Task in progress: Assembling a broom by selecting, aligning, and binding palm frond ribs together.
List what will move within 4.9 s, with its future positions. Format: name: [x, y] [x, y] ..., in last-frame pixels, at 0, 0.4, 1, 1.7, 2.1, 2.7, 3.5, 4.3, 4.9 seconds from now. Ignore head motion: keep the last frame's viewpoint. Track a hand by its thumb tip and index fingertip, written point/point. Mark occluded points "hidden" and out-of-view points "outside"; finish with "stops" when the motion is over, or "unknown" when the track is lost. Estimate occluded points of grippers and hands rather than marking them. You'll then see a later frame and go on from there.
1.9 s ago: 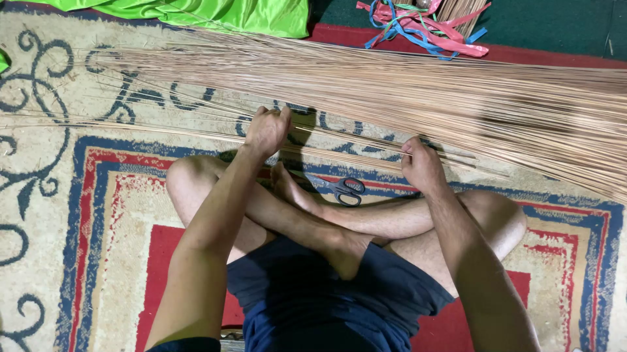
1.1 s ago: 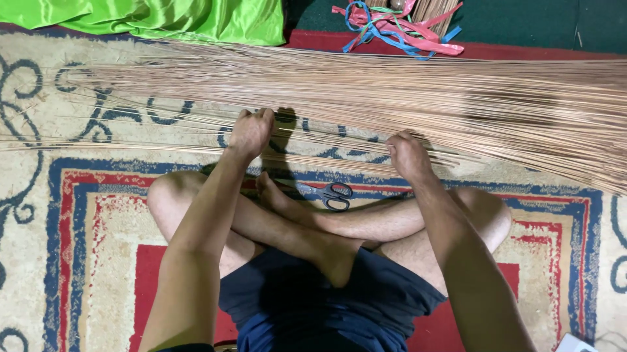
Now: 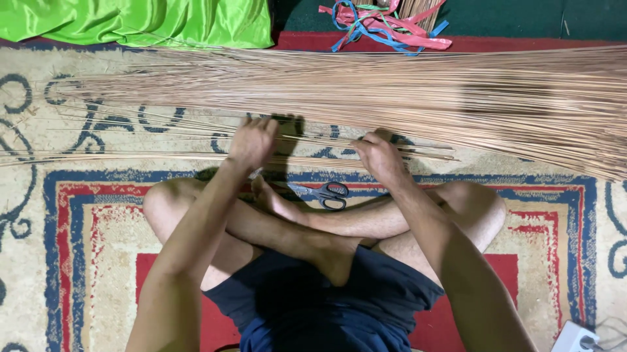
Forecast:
thin palm frond rib: hidden hidden hidden [329, 152] [325, 146] [316, 140] [327, 153] [332, 160] [331, 162]
left hand: [272, 141]/[270, 138] [252, 144]/[248, 145] [261, 154]/[257, 151] [259, 156]/[256, 153] [255, 157]/[258, 153] [276, 145]/[274, 146] [299, 159]/[302, 157] [309, 169]/[316, 163] [305, 172]/[313, 164]
right hand: [356, 150]/[352, 150] [391, 155]/[387, 153] [391, 166]/[389, 167] [388, 169]/[390, 167] [419, 153]/[414, 148] [436, 133]/[460, 128] [345, 158]/[340, 145] [347, 167]/[346, 165] [346, 168]/[344, 165]

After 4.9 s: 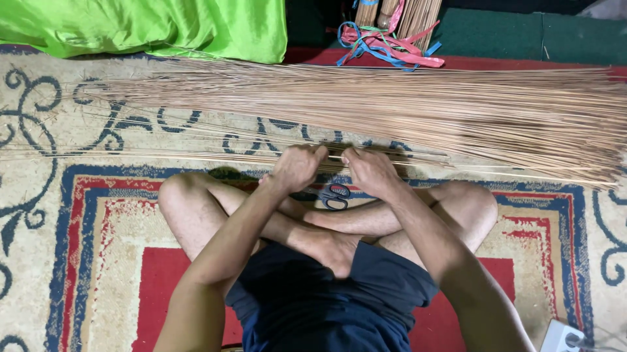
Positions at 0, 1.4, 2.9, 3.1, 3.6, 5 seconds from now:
thin palm frond rib: [336, 157] [342, 168] [353, 164] stops
left hand: [312, 167]/[319, 160] [320, 171]/[323, 169] [292, 155]/[290, 154] [293, 154]/[290, 152] [291, 154]/[289, 151] [305, 142]/[307, 135]
right hand: [350, 163]/[348, 161] [342, 170]/[342, 171] [358, 169]/[362, 171] [358, 168]/[362, 170] [359, 169]/[362, 170] [354, 161]/[351, 164]

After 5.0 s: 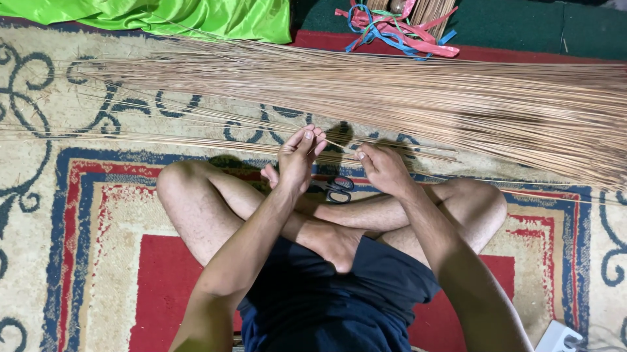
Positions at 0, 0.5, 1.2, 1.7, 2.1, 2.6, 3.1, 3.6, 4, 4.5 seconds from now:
black-handled scissors: [332, 188] [331, 189] [393, 165] [379, 152] [377, 150] [375, 151] [378, 151] [377, 151] [375, 152] [363, 153]
thin palm frond rib: [361, 156] [372, 158] [382, 180] [379, 181] [379, 181] [379, 182] [380, 184] [380, 184] [380, 186] [374, 189]
left hand: [310, 133]/[312, 125] [304, 128]/[306, 121] [315, 131]/[317, 121] [324, 141]/[321, 135] [329, 141]/[326, 134] [332, 143]/[330, 135] [334, 144]/[334, 137] [335, 144]/[335, 137] [334, 145]/[334, 138] [324, 150]/[324, 144]
right hand: [361, 155]/[357, 157] [339, 199]/[343, 186] [413, 190]/[407, 175] [384, 173]/[399, 169] [381, 167]/[398, 167] [381, 165]/[399, 167] [385, 164]/[404, 166] [382, 165]/[406, 167] [381, 164]/[403, 165] [368, 162]/[385, 164]

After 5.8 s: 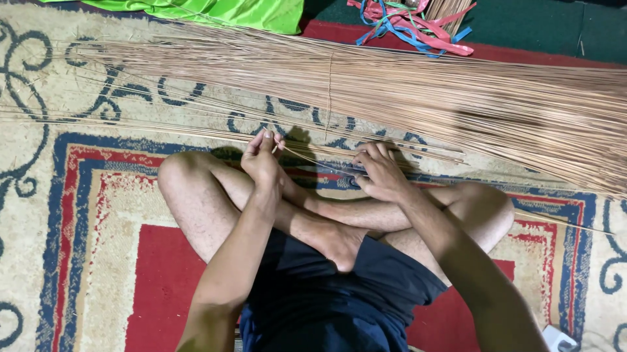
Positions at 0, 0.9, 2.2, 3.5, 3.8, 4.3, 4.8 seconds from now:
thin palm frond rib: [348, 174] [378, 140] [356, 144] [352, 133] [357, 135] stops
short palm rib tip: [330, 93] [331, 75] hidden hidden hidden hidden hidden
left hand: [268, 132]/[264, 130] [327, 116]/[325, 114] [336, 147]/[339, 144] [293, 131]/[291, 134] [305, 130]/[305, 129] [312, 129]/[312, 127] [309, 123]/[310, 121]
right hand: [357, 179]/[356, 165] [386, 146]/[384, 145] [360, 151]/[358, 147] [412, 151]/[410, 150] [424, 155]/[421, 152] [429, 154]/[425, 148] [427, 158]/[424, 157]

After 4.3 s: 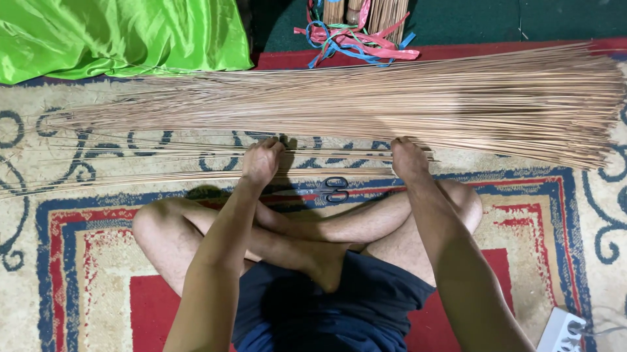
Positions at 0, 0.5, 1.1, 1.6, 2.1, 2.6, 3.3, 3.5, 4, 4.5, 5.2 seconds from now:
small bunch of palm frond ribs: [304, 173] [304, 173] [295, 171] [293, 170] [292, 171] [293, 171] [293, 171] [293, 170] [269, 159] [271, 172] [264, 157]
left hand: [281, 153]/[281, 151] [275, 148]/[276, 146] [258, 172]/[255, 171] [258, 173]/[255, 173] [258, 172]/[256, 172] [259, 173]/[257, 172] [262, 172]/[265, 169] [264, 172]/[263, 174] [240, 174]/[236, 179] [252, 185]/[249, 194] [243, 169]/[242, 173]
right hand: [398, 156]/[394, 151] [396, 161]/[393, 160] [375, 175]/[374, 174] [374, 175]/[377, 175] [374, 178]/[377, 172] [375, 176]/[377, 174] [380, 177]/[383, 180] [377, 178]/[372, 179] [383, 135]/[390, 134] [385, 143]/[402, 133] [391, 142]/[398, 135]

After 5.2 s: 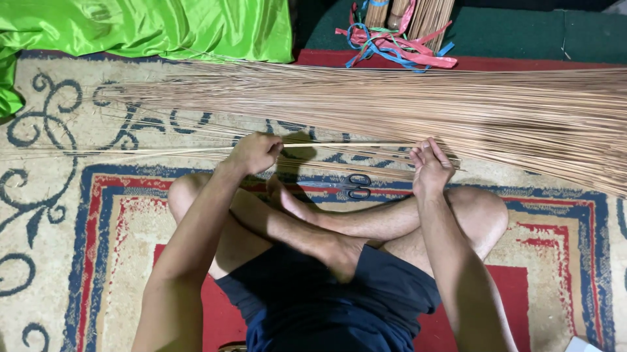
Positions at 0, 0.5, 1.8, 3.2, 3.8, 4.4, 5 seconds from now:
small bunch of palm frond ribs: [299, 145] [312, 135] [348, 149] [376, 155] [381, 176] [379, 163] [376, 162]
left hand: [279, 153]/[276, 157] [297, 140]/[293, 146] [313, 158]/[316, 154] [296, 162]/[301, 152] [336, 176]/[339, 175] [273, 155]/[275, 155] [276, 151]/[267, 148]
right hand: [423, 143]/[430, 138] [439, 152]/[445, 149] [410, 163]/[409, 165] [419, 167]/[420, 169] [372, 175]/[370, 180] [372, 167]/[370, 171] [373, 162]/[371, 170]

